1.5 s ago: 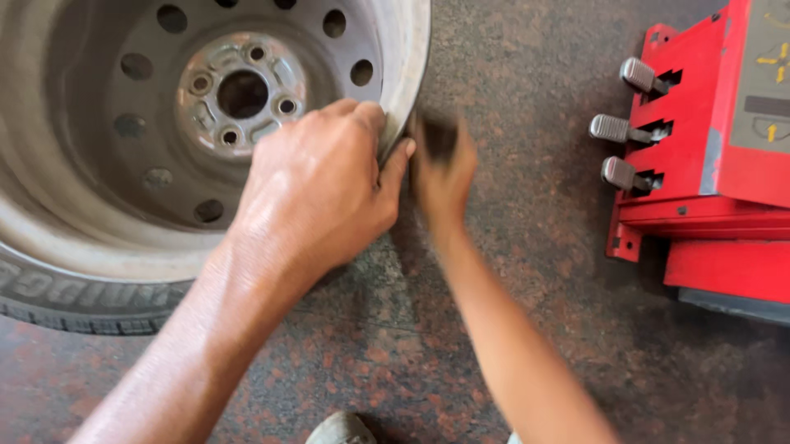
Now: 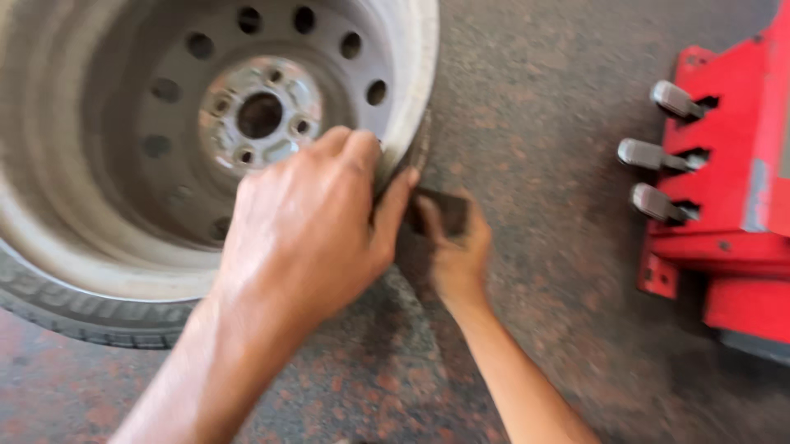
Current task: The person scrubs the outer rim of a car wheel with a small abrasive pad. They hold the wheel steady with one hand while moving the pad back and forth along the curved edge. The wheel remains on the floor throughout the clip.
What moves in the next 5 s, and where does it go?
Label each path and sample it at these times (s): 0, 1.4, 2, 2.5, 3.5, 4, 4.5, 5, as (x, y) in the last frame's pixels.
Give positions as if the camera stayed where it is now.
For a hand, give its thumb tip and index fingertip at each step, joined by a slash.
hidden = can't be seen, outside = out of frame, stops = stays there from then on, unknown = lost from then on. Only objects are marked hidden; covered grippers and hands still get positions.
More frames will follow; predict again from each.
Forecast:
grey steel wheel rim: (249, 111) (263, 128) (262, 123) (264, 125) (266, 122) (268, 125) stops
small dark abrasive pad: (442, 212) (466, 139) (468, 98) (450, 197) (461, 166) (447, 137) (441, 185) (449, 122)
left hand: (406, 175)/(357, 191) (420, 177)/(367, 191) (420, 196)/(367, 209) (417, 199)/(365, 209) (411, 203)/(360, 219) (409, 193)/(356, 211) (417, 194)/(361, 207) (417, 197)/(359, 207)
right hand: (432, 189)/(441, 183) (440, 131)/(448, 135) (432, 115)/(453, 115) (427, 166)/(448, 162) (435, 147)/(440, 145) (433, 143)/(439, 103) (425, 190)/(430, 154) (433, 133)/(430, 109)

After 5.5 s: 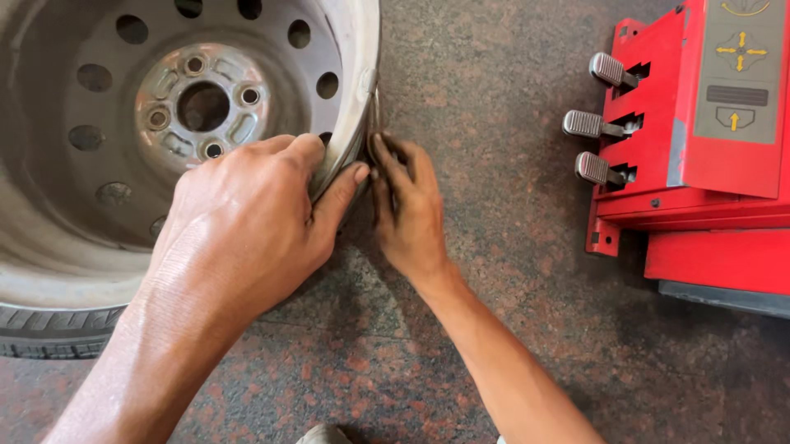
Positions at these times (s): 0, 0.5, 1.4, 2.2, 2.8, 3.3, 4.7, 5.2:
small dark abrasive pad: (390, 160) (393, 99) (417, 108) hidden hidden hidden (396, 96) (398, 139)
left hand: (354, 174)/(302, 189) (358, 170)/(305, 183) (355, 158)/(310, 161) (353, 163)/(307, 167) (360, 167)/(312, 174) (364, 161)/(314, 173) (361, 153)/(315, 149) (358, 160)/(313, 160)
right hand: (378, 158)/(376, 124) (381, 121)/(374, 92) (421, 108)/(430, 72) (375, 167)/(375, 114) (377, 154)/(384, 107) (374, 131)/(379, 88) (380, 84)/(389, 77) (377, 119)/(392, 129)

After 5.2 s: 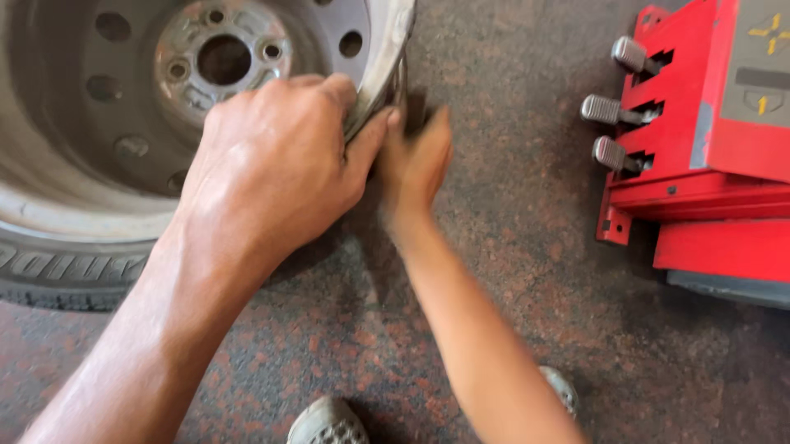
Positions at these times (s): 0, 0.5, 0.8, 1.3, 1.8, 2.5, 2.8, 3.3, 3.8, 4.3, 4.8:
grey steel wheel rim: (216, 60) (216, 57) (217, 56) (218, 42) (221, 50) (217, 56) (197, 51) (219, 48) stops
small dark abrasive pad: (416, 112) (423, 71) (423, 47) (417, 114) (416, 29) (414, 111) (476, 69) (454, 161) (429, 91) (427, 97) (423, 25)
left hand: (382, 119)/(335, 120) (386, 123)/(332, 129) (386, 128)/(327, 142) (382, 139)/(325, 158) (379, 142)/(326, 165) (382, 132)/(319, 135) (283, 204)/(194, 198) (362, 153)/(276, 194) (361, 165)/(284, 218) (378, 155)/(296, 203) (353, 175)/(282, 214)
right hand: (396, 89)/(410, 103) (401, 76)/(417, 54) (399, 71)/(403, 63) (404, 86)/(408, 71) (398, 35)/(392, 15) (396, 91)/(410, 94) (481, 41)/(469, 45) (446, 144)/(443, 142) (405, 75)/(416, 80) (410, 84)/(424, 92) (378, 38)/(391, 16)

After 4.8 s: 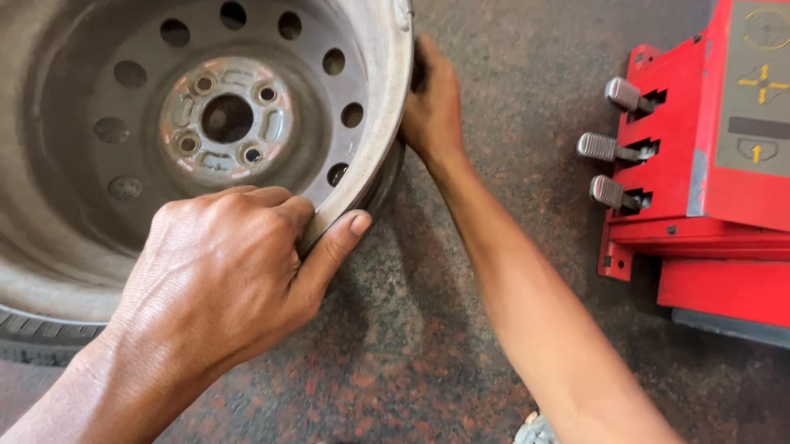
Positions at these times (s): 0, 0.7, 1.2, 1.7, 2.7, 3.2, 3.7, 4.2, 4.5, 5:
small dark abrasive pad: (417, 74) (409, 67) (418, 100) (424, 120) (420, 162) (414, 159) (413, 86) (418, 150) (419, 100) (409, 185)
left hand: (346, 229)/(276, 267) (335, 264)/(263, 287) (333, 270)/(268, 289) (340, 262)/(270, 288) (360, 218)/(283, 260) (350, 226)/(279, 264) (332, 252)/(263, 283) (347, 251)/(276, 280) (343, 239)/(280, 267) (357, 220)/(285, 251)
right hand: (374, 86)/(386, 66) (384, 77)/(382, 60) (385, 92)/(385, 79) (393, 114)/(397, 90) (398, 140)/(408, 148) (396, 148)/(403, 148) (389, 94)/(388, 92) (394, 118)/(398, 98) (389, 106)/(401, 97) (388, 154)/(410, 150)

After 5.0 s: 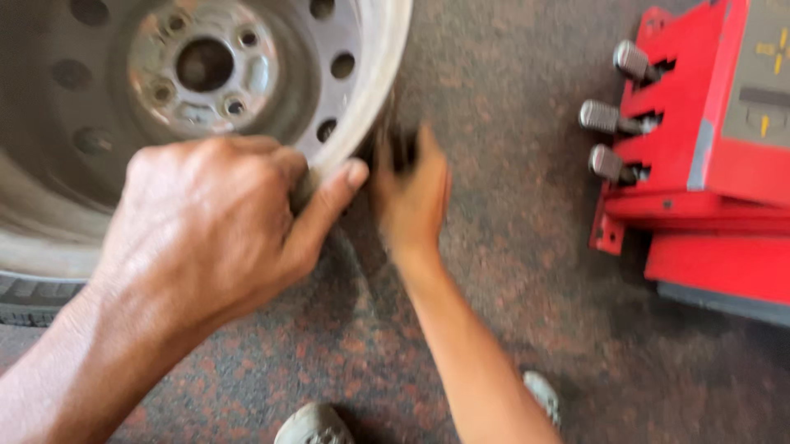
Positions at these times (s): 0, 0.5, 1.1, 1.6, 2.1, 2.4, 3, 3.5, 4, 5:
small dark abrasive pad: (402, 149) (415, 87) (417, 73) (433, 115) (409, 71) (408, 65) (403, 110) (407, 92) (394, 137) (419, 100)
left hand: (346, 181)/(268, 212) (354, 166)/(269, 208) (347, 179)/(272, 219) (335, 167)/(255, 216) (341, 169)/(259, 213) (348, 170)/(268, 215) (345, 178)/(266, 223) (347, 171)/(267, 219) (350, 158)/(267, 204) (349, 175)/(272, 212)
right hand: (381, 114)/(404, 112) (391, 100)/(406, 110) (393, 70)/(406, 69) (430, 128)/(435, 109) (391, 114)/(393, 78) (389, 96)/(386, 59) (395, 104)/(397, 70) (398, 95)/(393, 73) (392, 130)/(392, 92) (402, 97)/(392, 74)

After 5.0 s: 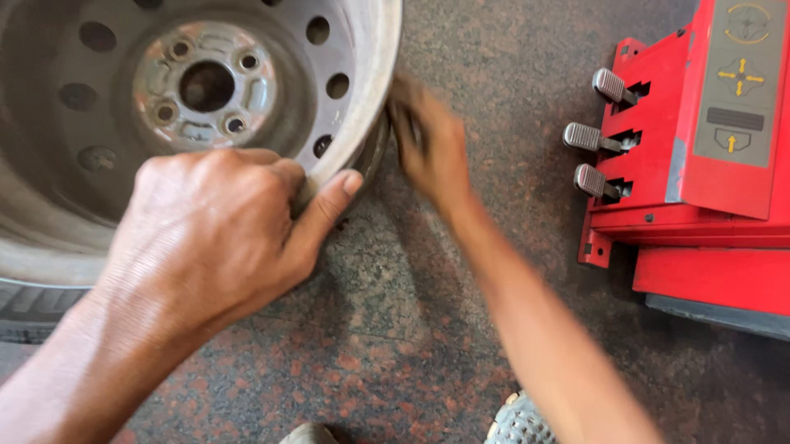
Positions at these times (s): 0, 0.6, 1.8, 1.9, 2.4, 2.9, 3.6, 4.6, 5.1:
small dark abrasive pad: (410, 121) (408, 96) (410, 120) (409, 87) (400, 145) (411, 102) (402, 85) (404, 157) (414, 83)
left hand: (343, 187)/(268, 224) (344, 183)/(266, 230) (349, 181)/(266, 231) (339, 185)/(262, 236) (349, 184)/(272, 233) (347, 182)/(271, 234) (326, 188)/(245, 210) (337, 183)/(251, 211) (339, 191)/(249, 226)
right hand: (393, 118)/(383, 96) (390, 101)/(383, 75) (393, 101)/(388, 71) (392, 93)/(385, 60) (393, 128)/(385, 101) (394, 104)/(389, 75) (386, 103)/(375, 76) (385, 149)/(385, 130) (383, 108)/(392, 107)

